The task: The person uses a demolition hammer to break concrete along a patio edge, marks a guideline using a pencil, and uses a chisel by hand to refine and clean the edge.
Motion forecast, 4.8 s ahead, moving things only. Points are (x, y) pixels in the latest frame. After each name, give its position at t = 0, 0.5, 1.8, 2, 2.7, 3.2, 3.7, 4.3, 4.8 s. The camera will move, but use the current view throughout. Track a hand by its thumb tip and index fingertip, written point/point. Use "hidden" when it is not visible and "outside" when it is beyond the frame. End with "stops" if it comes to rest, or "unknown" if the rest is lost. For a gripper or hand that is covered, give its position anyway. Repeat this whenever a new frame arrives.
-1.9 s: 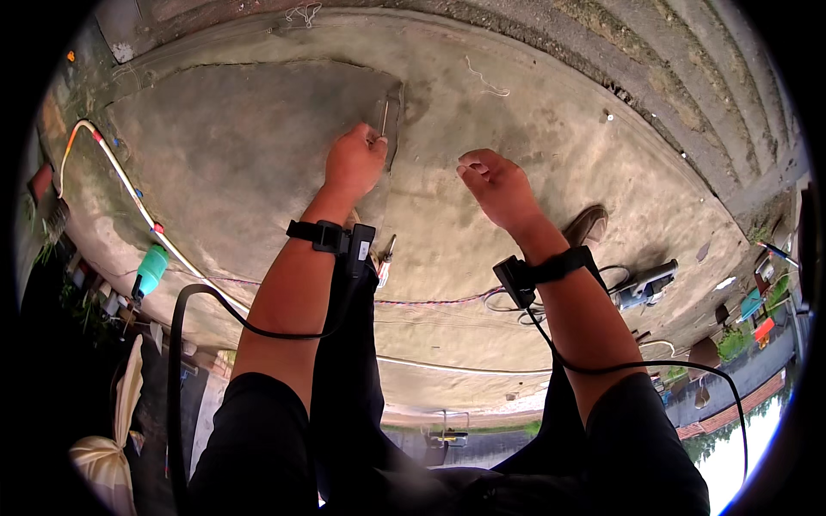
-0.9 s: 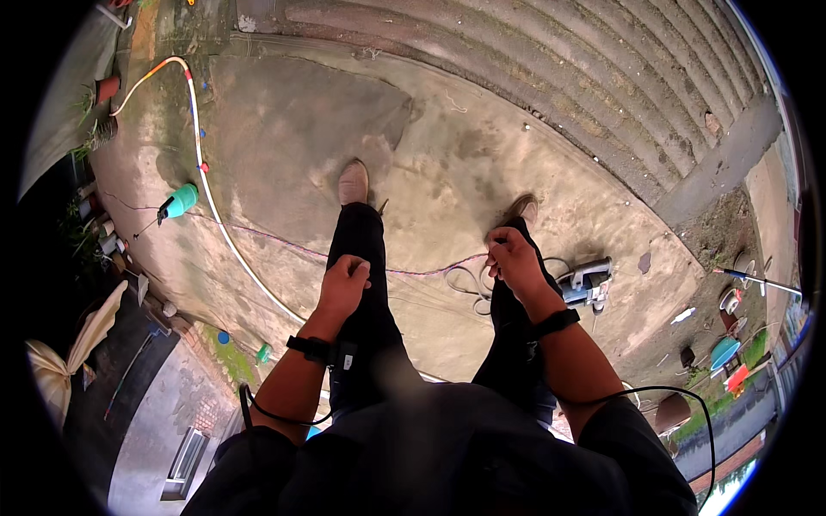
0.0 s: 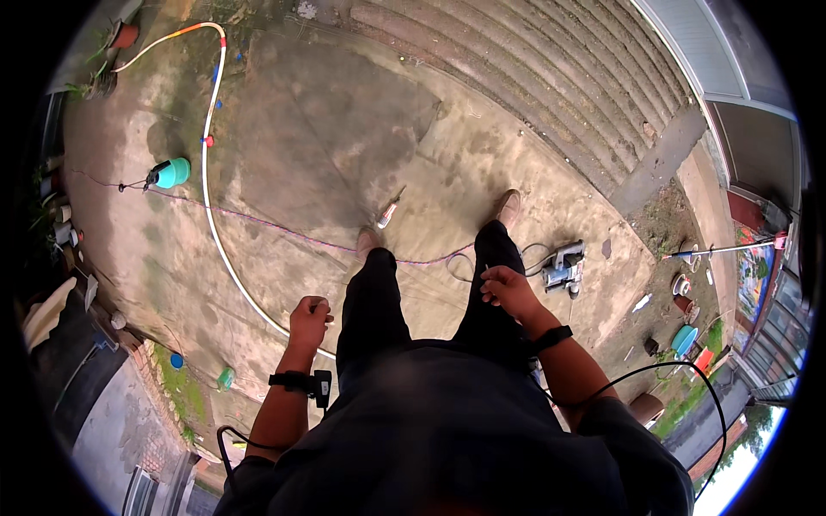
left hand: (327, 302)/(326, 302) (346, 327)/(345, 326) (275, 276)/(274, 270) (293, 281)/(290, 273) (415, 310)/(404, 300) (394, 283)/(387, 275) (376, 309)/(370, 301) (347, 382)/(341, 373) (292, 388)/(292, 382)
right hand: (490, 285)/(485, 279) (533, 258)/(525, 250) (480, 371)/(481, 362) (482, 378)/(482, 368) (470, 409)/(473, 402) (462, 414)/(466, 409) (478, 408)/(480, 401) (491, 413)/(490, 406) (482, 397)/(479, 389)

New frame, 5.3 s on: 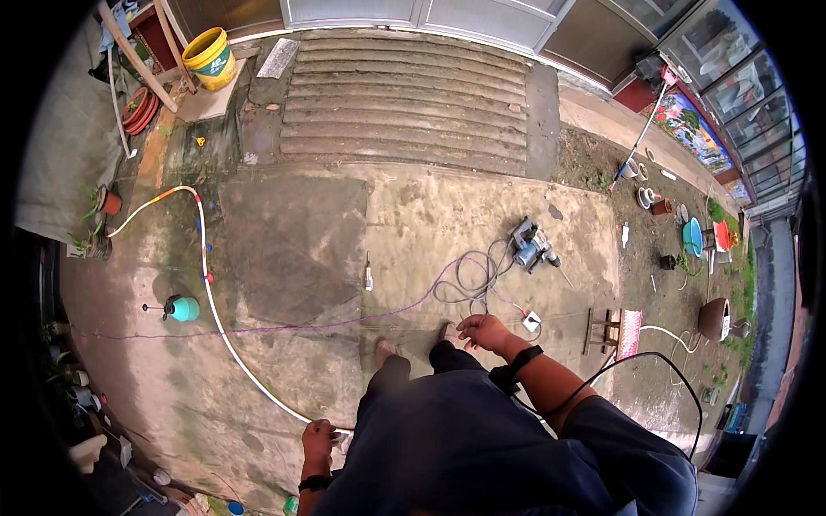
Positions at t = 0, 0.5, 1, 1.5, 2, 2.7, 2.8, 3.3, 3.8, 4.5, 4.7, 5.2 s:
screwdriver with stars-and-stripes handle: (368, 273) (368, 273) (368, 273) (368, 273) (368, 273) (368, 273) (368, 273) (368, 273) (370, 274) (383, 203) (371, 203) (362, 198)
long metal screw: hidden hidden hidden hidden hidden (481, 351) (486, 345) (422, 261) (421, 223) (395, 189) (377, 188) (368, 195)
left hand: (327, 422)/(329, 421) (323, 366)/(321, 365) (330, 343)/(329, 339) (347, 364)/(343, 358) (366, 401)/(361, 400) (343, 388)/(339, 385) (354, 372)/(349, 369) (382, 306)/(374, 297) (381, 296)/(378, 292) (391, 228)/(387, 227) (376, 211)/(371, 213) (364, 201)/(363, 207)
right hand: (466, 331)/(461, 333) (515, 340)/(511, 342) (542, 351)/(537, 348) (518, 345)/(517, 340) (504, 368)/(502, 368) (485, 353)/(500, 354) (486, 348)/(501, 350) (427, 263)/(428, 271) (424, 224)/(419, 232) (396, 192)/(391, 200) (377, 188)/(371, 194) (369, 196)/(363, 198)

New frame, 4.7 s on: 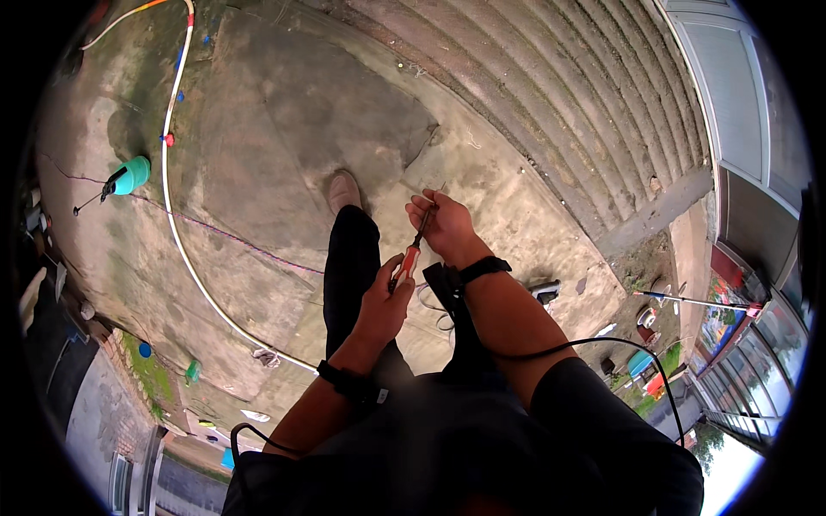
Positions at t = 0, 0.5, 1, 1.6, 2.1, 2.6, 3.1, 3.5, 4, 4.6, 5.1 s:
screwdriver with stars-and-stripes handle: (412, 255) (407, 199) (417, 165) (419, 152) (418, 148) (422, 145) (418, 142) stops
long metal screw: (439, 192) (420, 162) (421, 143) (421, 136) (421, 134) (420, 136) (418, 135) hidden hidden hidden hidden
left hand: (409, 284)/(402, 260) (405, 218)/(400, 208) (419, 178)/(414, 174) (421, 162)/(416, 160) (420, 157)/(414, 158) (420, 160)/(417, 145) (417, 146)/(416, 147) (415, 147)/(413, 140) (418, 149)/(415, 140) (420, 145)/(416, 149) (417, 147)/(414, 149)
right hand: (437, 194)/(424, 193) (421, 165)/(411, 163) (421, 148)/(413, 146) (419, 140)/(412, 137) stops

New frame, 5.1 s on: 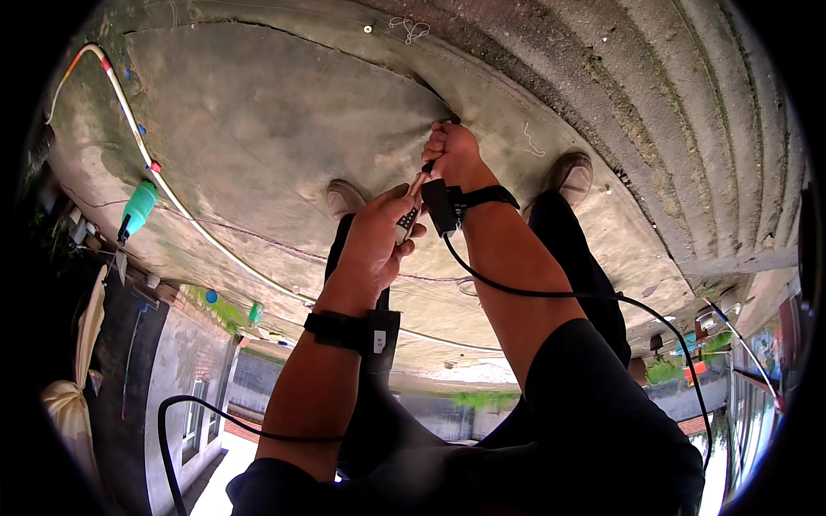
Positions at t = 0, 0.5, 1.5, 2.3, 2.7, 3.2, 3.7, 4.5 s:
screwdriver with stars-and-stripes handle: (419, 182) (423, 181) (415, 175) (417, 173) (417, 174) (436, 157) (436, 152) (420, 174)
left hand: (415, 202)/(419, 187) (424, 192)/(418, 173) (416, 196)/(412, 171) (423, 193)/(421, 176) (420, 189)/(420, 176) (426, 193)/(417, 168) (423, 192)/(425, 161) (416, 194)/(412, 169)

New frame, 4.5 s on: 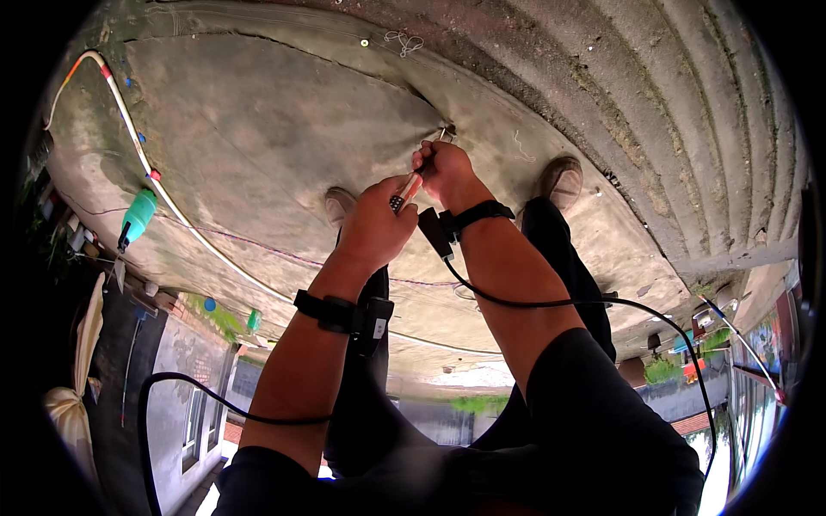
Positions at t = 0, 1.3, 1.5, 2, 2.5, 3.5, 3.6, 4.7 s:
left hand: (411, 203)/(407, 178) (426, 197)/(423, 183) (428, 198)/(422, 182) (417, 195)/(409, 175) (418, 199)/(400, 180) (402, 188)/(404, 190) (403, 189)/(406, 193) (414, 192)/(401, 186)
right hand: (433, 141)/(424, 142) (432, 152)/(420, 159) (429, 153)/(417, 160) (428, 145)/(414, 151) (431, 147)/(418, 150) (432, 143)/(424, 142) (432, 143)/(424, 142) (479, 112)/(487, 97)

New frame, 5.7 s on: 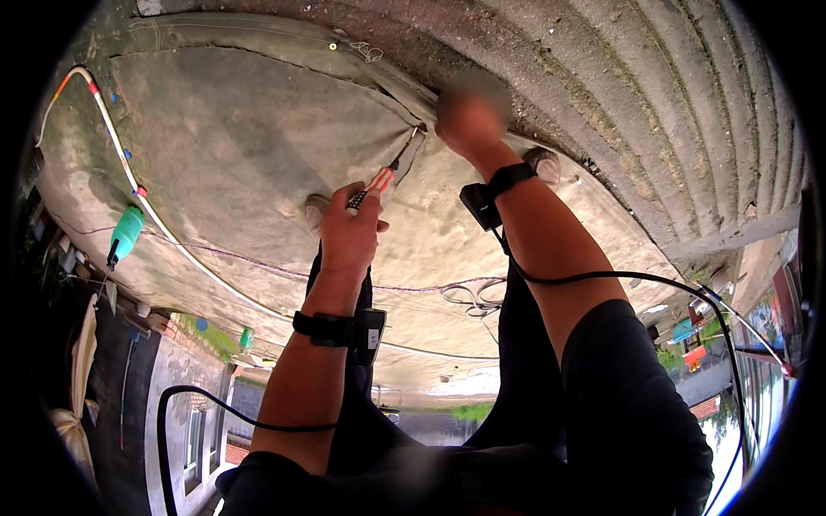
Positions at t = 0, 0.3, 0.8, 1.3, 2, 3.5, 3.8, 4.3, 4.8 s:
screwdriver with stars-and-stripes handle: (385, 177) (383, 176) (381, 175) (393, 171) (367, 183) (387, 183) (394, 182) (400, 177) (405, 176)
large khaki canvas tarp: (419, 219) (418, 218) (417, 214) (422, 215) (416, 219) (419, 222) (418, 254) stops
left hand: (376, 189)/(366, 185) (373, 188)/(364, 186) (369, 186)/(361, 183) (399, 190)/(389, 176) (372, 208)/(359, 192) (380, 204)/(382, 191) (391, 204)/(390, 189) (401, 203)/(388, 177) (399, 196)/(404, 185)
right hand: (445, 123)/(448, 107) (437, 131)/(447, 117) (444, 128)/(447, 116) (444, 121)/(439, 112) (418, 134)/(440, 119) (438, 115)/(452, 98) (425, 129)/(432, 134) (415, 133)/(407, 136) (417, 136)/(408, 138)

